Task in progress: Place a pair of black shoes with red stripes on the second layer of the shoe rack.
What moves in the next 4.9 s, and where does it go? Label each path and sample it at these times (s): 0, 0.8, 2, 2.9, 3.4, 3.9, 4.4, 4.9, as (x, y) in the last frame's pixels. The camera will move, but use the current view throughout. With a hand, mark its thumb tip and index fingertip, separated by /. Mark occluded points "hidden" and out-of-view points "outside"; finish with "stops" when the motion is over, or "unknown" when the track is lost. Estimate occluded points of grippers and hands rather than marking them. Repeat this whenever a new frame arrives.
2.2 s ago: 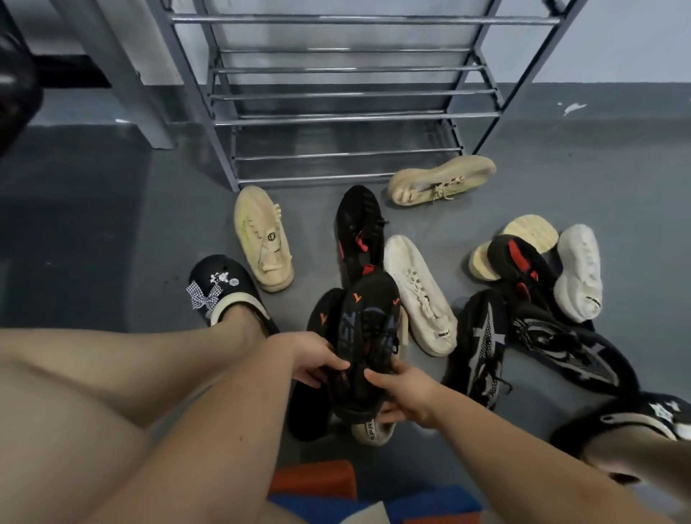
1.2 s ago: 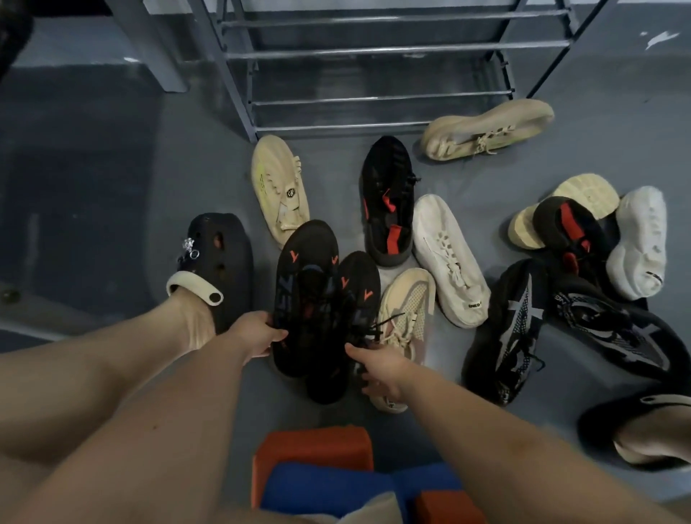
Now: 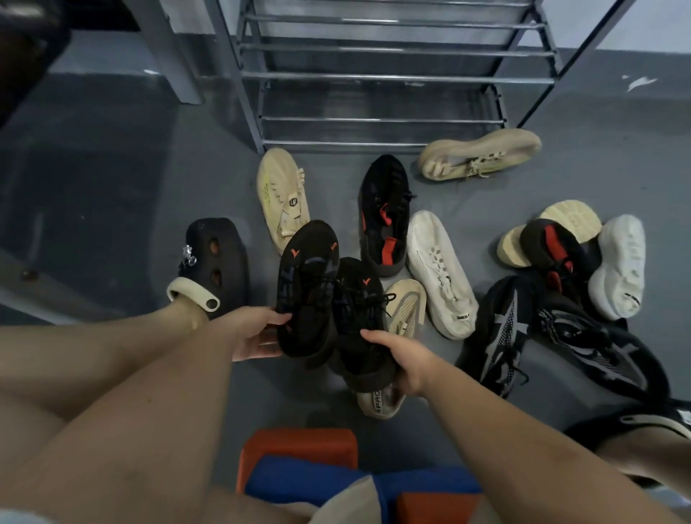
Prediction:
black shoe with small red marks: (308, 290) (369, 190) outside outside outside outside outside outside
black shoe with small red marks: (361, 322) (420, 245) outside outside outside outside stops
left hand: (290, 321)/(297, 320) (351, 204)/(366, 206) outside outside outside outside (364, 6)/outside (448, 247)/(479, 196)
right hand: (356, 336)/(352, 346) (418, 268)/(407, 260) outside/(396, 1) outside outside outside (406, 80)/(437, 35) (517, 275)/(543, 234)

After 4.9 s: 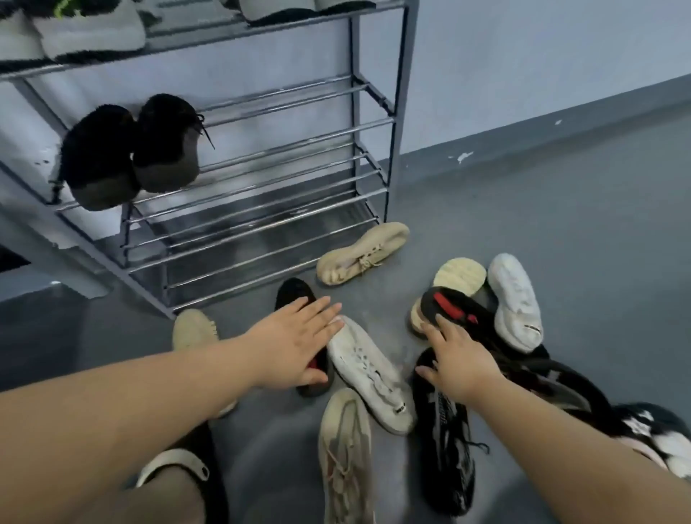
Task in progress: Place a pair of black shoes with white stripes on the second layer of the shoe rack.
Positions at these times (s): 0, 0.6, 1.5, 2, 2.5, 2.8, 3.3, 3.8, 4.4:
black shoe with white stripes: (556, 387) (556, 387) (543, 377) (487, 366) (381, 359) (380, 363) (364, 378) (380, 397) (390, 410)
left hand: (332, 370)/(346, 312) (451, 388)/(440, 347) (488, 367)/(469, 349) (454, 369)/(434, 353) (361, 362)/(368, 386) (383, 373)/(381, 387) (368, 384)/(369, 391) (386, 411)/(384, 409) (396, 447)/(382, 432)
right hand: (414, 362)/(422, 315) (506, 383)/(527, 358) (510, 373)/(528, 374) (449, 359)/(469, 361) (386, 353)/(384, 368) (380, 366)/(378, 366) (357, 388)/(364, 389) (387, 382)/(388, 399) (427, 425)/(448, 426)

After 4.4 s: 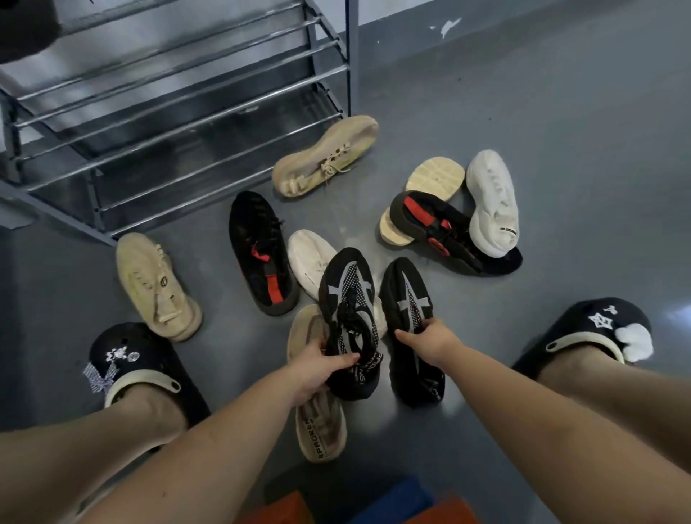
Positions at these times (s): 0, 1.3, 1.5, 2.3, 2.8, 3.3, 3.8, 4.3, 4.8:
black shoe with white stripes: (350, 321) (349, 316) (348, 314) (347, 273) (289, 157) (167, 23) outside outside outside
black shoe with white stripes: (411, 327) (406, 334) (399, 339) (414, 282) (392, 155) (318, 31) outside outside outside
left hand: (359, 354)/(346, 341) (366, 345)/(342, 335) (368, 353)/(346, 333) (364, 285)/(359, 281) (331, 178)/(323, 171) (241, 43)/(240, 66) outside outside outside
right hand: (391, 332)/(413, 330) (383, 344)/(402, 358) (384, 341)/(404, 352) (407, 293)/(416, 280) (395, 170)/(403, 144) (326, 17)/(334, 34) outside outside outside

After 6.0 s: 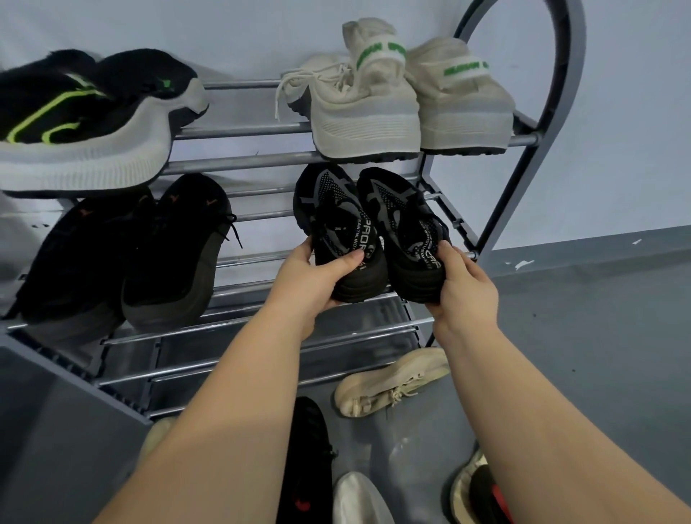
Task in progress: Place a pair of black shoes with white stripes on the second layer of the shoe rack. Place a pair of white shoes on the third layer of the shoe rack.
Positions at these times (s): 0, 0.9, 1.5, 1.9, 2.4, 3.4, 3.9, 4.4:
left hand: (364, 252)/(337, 235) (369, 248)/(346, 233) (368, 253)/(308, 237) (423, 402)/(374, 302) outside/(374, 456) outside/(531, 493) outside/(579, 521) outside
right hand: (433, 244)/(439, 246) (439, 236)/(435, 236) (461, 232)/(475, 237) (437, 406)/(466, 330) outside/(498, 481) outside outside outside

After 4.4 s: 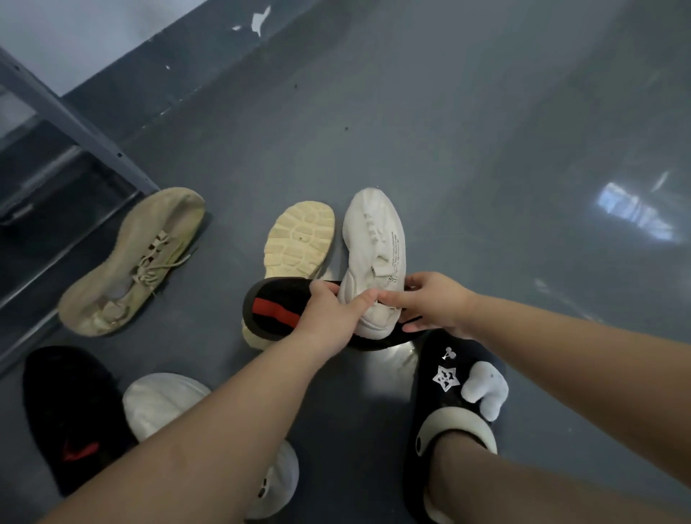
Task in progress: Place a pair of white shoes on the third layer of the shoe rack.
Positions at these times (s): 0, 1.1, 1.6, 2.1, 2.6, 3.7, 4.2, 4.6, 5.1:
white sneaker: (373, 259) hidden hidden outside outside outside outside outside hidden

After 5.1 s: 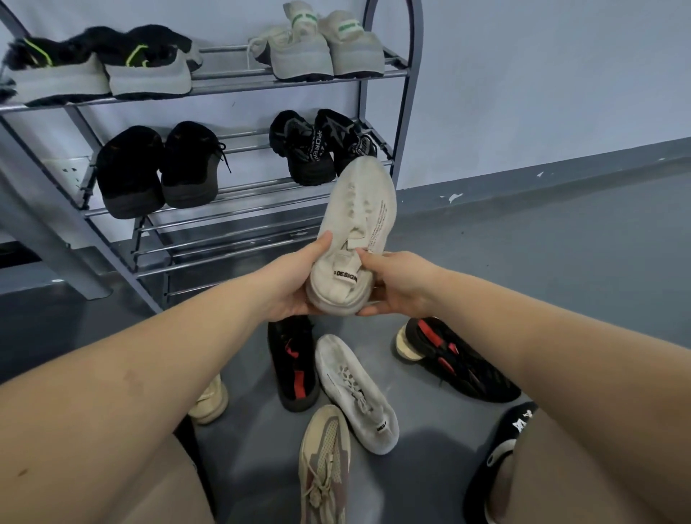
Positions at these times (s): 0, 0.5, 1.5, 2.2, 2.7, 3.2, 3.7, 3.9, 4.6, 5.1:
white sneaker: (354, 234) (347, 303) (352, 376) (396, 371) (395, 371) (390, 362) (314, 287) (266, 277) (219, 240) (215, 236)
white sneaker: (356, 393) (356, 393) hidden (350, 382) (352, 380) (344, 374) (239, 302) (183, 297) (143, 240) (146, 239)
left hand: (333, 235)/(352, 266) (331, 311)/(339, 321) (347, 390)/(352, 394) (365, 411)/(358, 436) (387, 401)/(370, 426) (362, 395)/(360, 400) (273, 321)/(271, 324) (223, 312)/(227, 316) (156, 252)/(152, 254) (154, 246)/(158, 247)
right hand: (351, 253)/(344, 264) (361, 303)/(352, 325) (359, 393)/(370, 392) (410, 395)/(418, 383) (407, 392)/(414, 384) (405, 372)/(398, 374) (330, 303)/(323, 302) (279, 289)/(275, 288) (223, 238)/(228, 240) (214, 225)/(223, 230)

